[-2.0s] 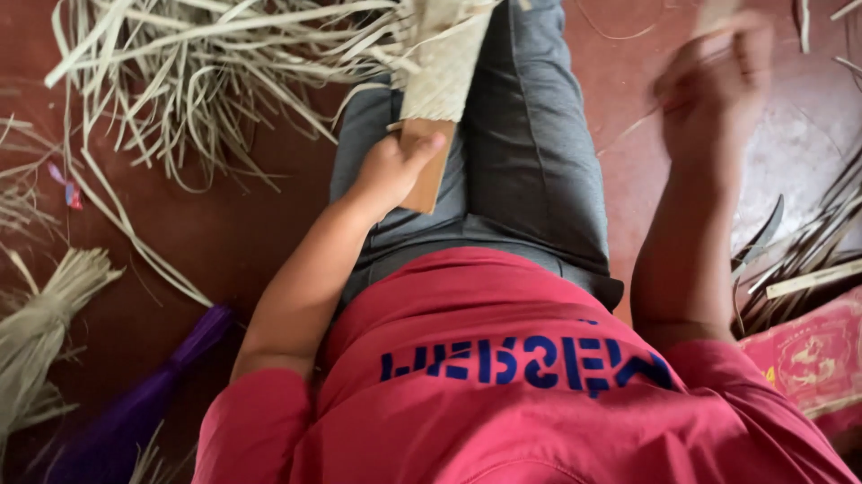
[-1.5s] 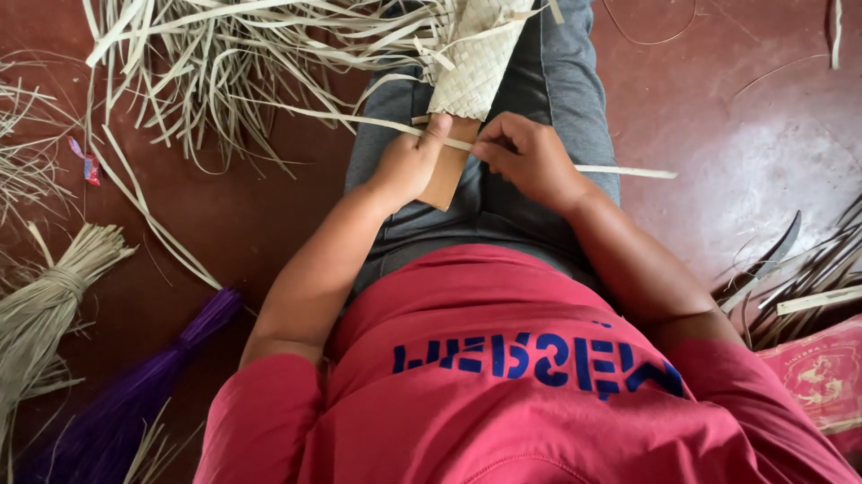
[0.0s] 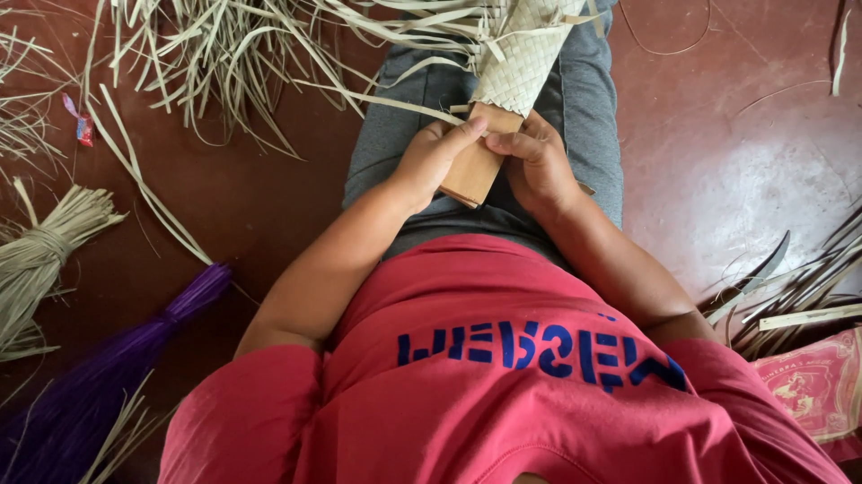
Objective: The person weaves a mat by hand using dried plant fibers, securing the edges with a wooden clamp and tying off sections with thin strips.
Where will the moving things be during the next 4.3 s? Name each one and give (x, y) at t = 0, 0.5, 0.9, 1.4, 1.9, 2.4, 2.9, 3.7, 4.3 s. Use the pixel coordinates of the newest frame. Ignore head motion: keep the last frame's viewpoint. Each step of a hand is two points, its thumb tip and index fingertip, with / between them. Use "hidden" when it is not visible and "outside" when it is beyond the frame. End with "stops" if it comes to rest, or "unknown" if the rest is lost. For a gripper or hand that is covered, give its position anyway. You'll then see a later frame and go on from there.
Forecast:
woven mat rolled on wooden clamp: (517, 65) (524, 63) (526, 61) (533, 65) (557, 70) (568, 71) (560, 73) (552, 64) (534, 55)
thin dried fiber tying strip: (474, 129) (485, 126) (486, 123) (493, 123) (540, 144) (538, 134) (532, 134) (527, 120) (525, 116)
left hand: (493, 118)/(481, 134) (492, 118)/(490, 142) (484, 114)/(473, 101) (488, 112)/(489, 105) (539, 125)/(560, 118) (534, 115)/(541, 104) (492, 115)/(480, 103) (523, 151)/(526, 152) (516, 159)/(507, 104)
right hand: (486, 138)/(493, 106) (490, 134)/(493, 104) (494, 131)/(492, 101) (505, 138)/(497, 107) (534, 152)/(572, 113) (569, 127)/(563, 134) (568, 131)/(568, 141) (561, 123)/(557, 130) (502, 116)/(525, 129)

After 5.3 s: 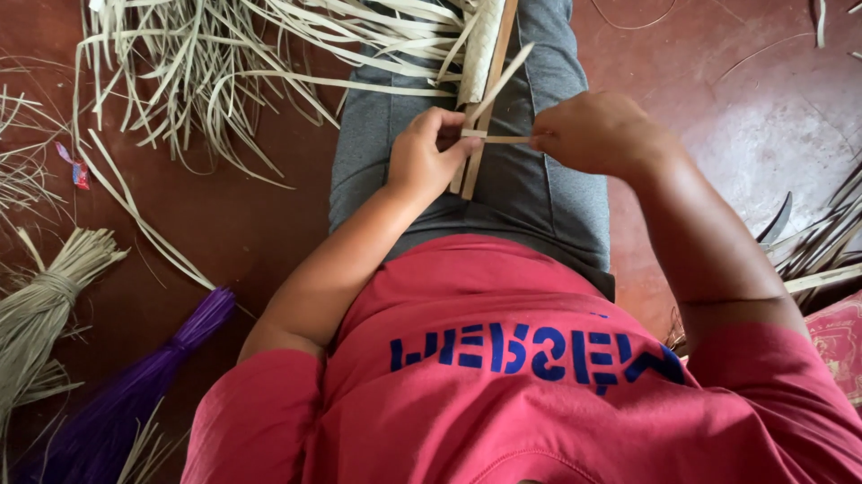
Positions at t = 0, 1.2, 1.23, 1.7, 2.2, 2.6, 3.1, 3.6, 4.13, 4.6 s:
thin dried fiber tying strip: (475, 134) (469, 98) (469, 97) (455, 121) (463, 133) (464, 131) (461, 126) (467, 135) stops
left hand: (480, 142)/(461, 122) (477, 123)/(467, 108) (474, 119)/(463, 110) (463, 109)/(461, 110) (455, 128)/(457, 129) (463, 130)/(448, 144) (466, 124)/(466, 133) (469, 127)/(463, 133) (474, 125)/(469, 130) (459, 123)/(450, 124)
right hand: (541, 144)/(548, 142) (470, 98)/(484, 88) (470, 96)/(490, 83) (478, 128)/(470, 107) (466, 134)/(462, 109) (478, 132)/(477, 123) (462, 135)/(478, 130) (470, 143)/(483, 136) (472, 146)/(488, 149) (486, 140)/(498, 150)

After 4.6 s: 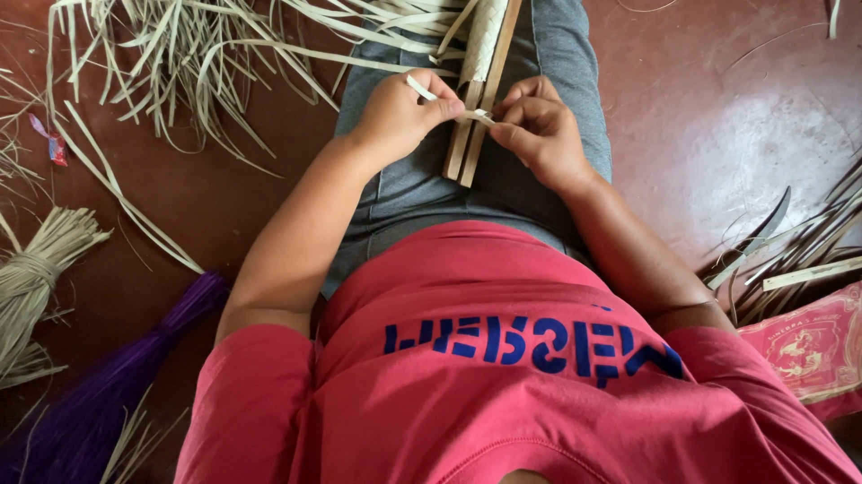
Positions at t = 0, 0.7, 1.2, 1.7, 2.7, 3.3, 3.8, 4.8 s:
thin dried fiber tying strip: (475, 116) (481, 114) (483, 118) (474, 115) (462, 112) (461, 114) (479, 97) (474, 119)
left hand: (465, 108)/(455, 108) (461, 105)/(450, 98) (481, 87)/(463, 90) (468, 86)/(455, 85) (459, 84)/(449, 82) (456, 114)/(447, 110) (481, 104)/(471, 99) (473, 120)/(474, 123)
right hand: (492, 127)/(505, 138) (495, 141)/(508, 125) (488, 136)/(505, 121) (483, 141)/(479, 117) (471, 135)/(463, 132) (475, 118)/(490, 96) (464, 135)/(484, 117) (469, 137)/(481, 116)

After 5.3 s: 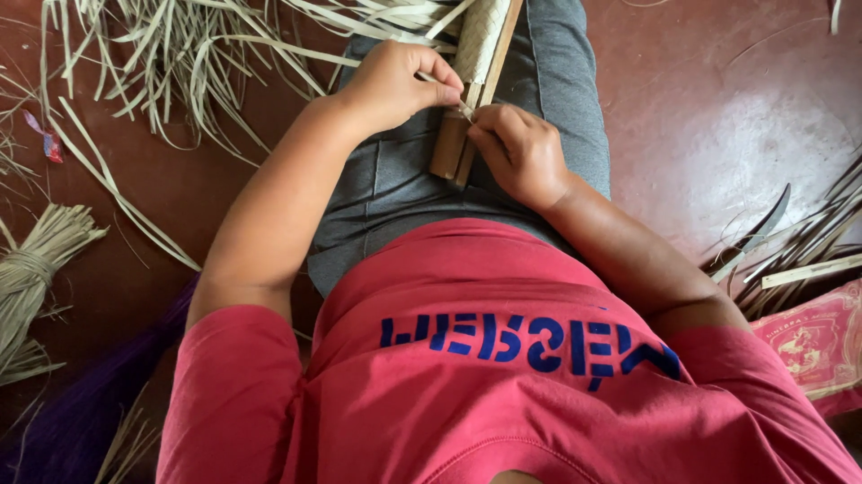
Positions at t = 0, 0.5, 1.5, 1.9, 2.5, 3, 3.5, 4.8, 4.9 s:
woven mat rolled on wooden clamp: (483, 43) (483, 43) outside outside (527, 40) (485, 101) (479, 114) (457, 134) (457, 132)
thin dried fiber tying strip: (466, 112) (466, 110) (475, 120) (450, 91) (254, 126) (277, 136) (270, 170) hidden hidden
left hand: (460, 95)/(457, 90) (456, 64)/(452, 65) (479, 199)/(461, 121) (435, 176)/(433, 97) (245, 121)/(230, 95) (276, 131)/(265, 111) (275, 143)/(270, 130) (289, 178)/(275, 172) (295, 167)/(271, 157)
right hand: (475, 128)/(483, 129) (477, 146)/(485, 152) outside outside (499, 90)/(512, 87) (478, 179)/(461, 161) (424, 173)/(409, 97) (409, 159)/(395, 145) (408, 158)/(394, 143)

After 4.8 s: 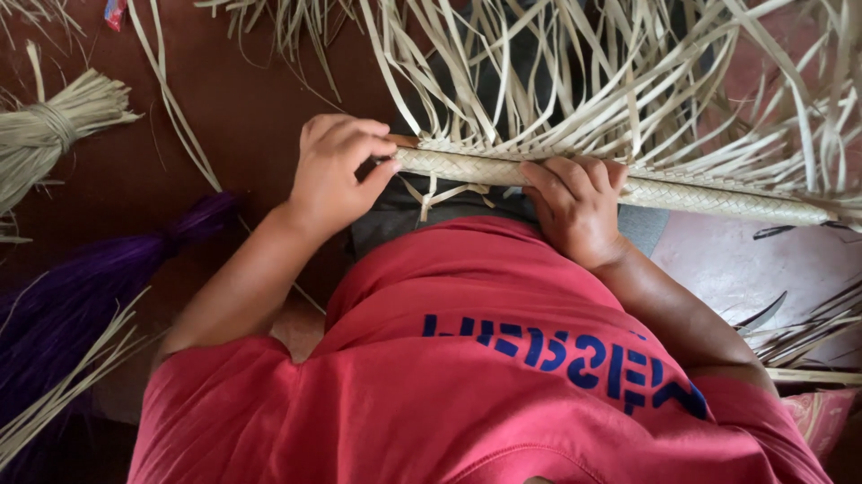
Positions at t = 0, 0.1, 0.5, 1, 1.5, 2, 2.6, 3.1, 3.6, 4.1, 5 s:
woven mat rolled on wooden clamp: (593, 177) (593, 175) (629, 164) (664, 164) (659, 169) (655, 168) (687, 176) (660, 177) (672, 174) (699, 201) (691, 189)
left hand: (403, 159)/(392, 149) (414, 151)/(396, 134) (437, 134)/(418, 116) (458, 133)/(438, 120) (448, 136)/(408, 131) (471, 141)/(427, 78) (750, 166)/(769, 87) (726, 161)/(696, 136) (743, 149)/(757, 87) outside (855, 162)/(858, 146)
right hand: (529, 182)/(523, 165) (530, 182)/(523, 163) (714, 205)/(704, 189) outside/(853, 170) outside/(860, 157) outside outside outside outside/(854, 185) outside outside

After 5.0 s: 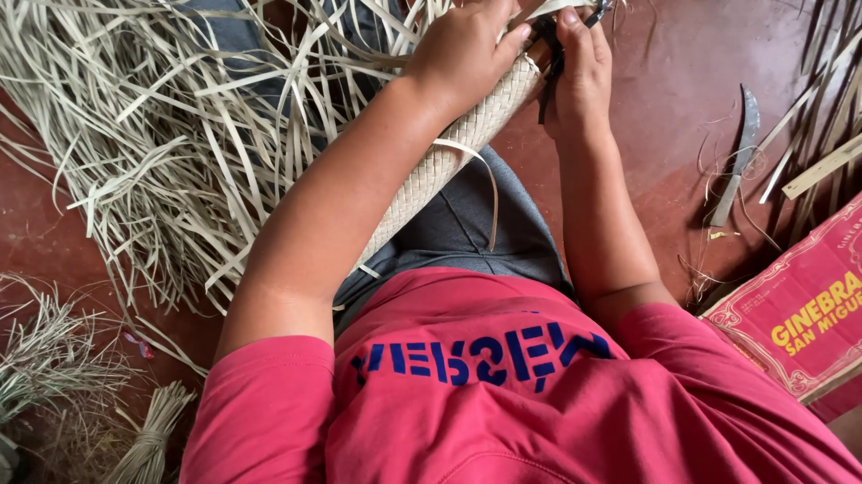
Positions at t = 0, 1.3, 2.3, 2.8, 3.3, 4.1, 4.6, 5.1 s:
woven mat rolled on wooden clamp: (434, 169) (376, 185) (322, 214) (139, 317) (139, 317) (309, 214) (328, 199) (364, 176)
thin dried fiber tying strip: hidden hidden (55, 433) (55, 433) (55, 433) (208, 328) (233, 313) (229, 323)
right hand: (569, 12)/(559, 23) (471, 38)/(499, 31) (398, 211)/(333, 167) outside/(266, 439) (461, 118)/(430, 100) (409, 52)/(407, 52) (431, 241)/(418, 230) (383, 186)/(371, 193)

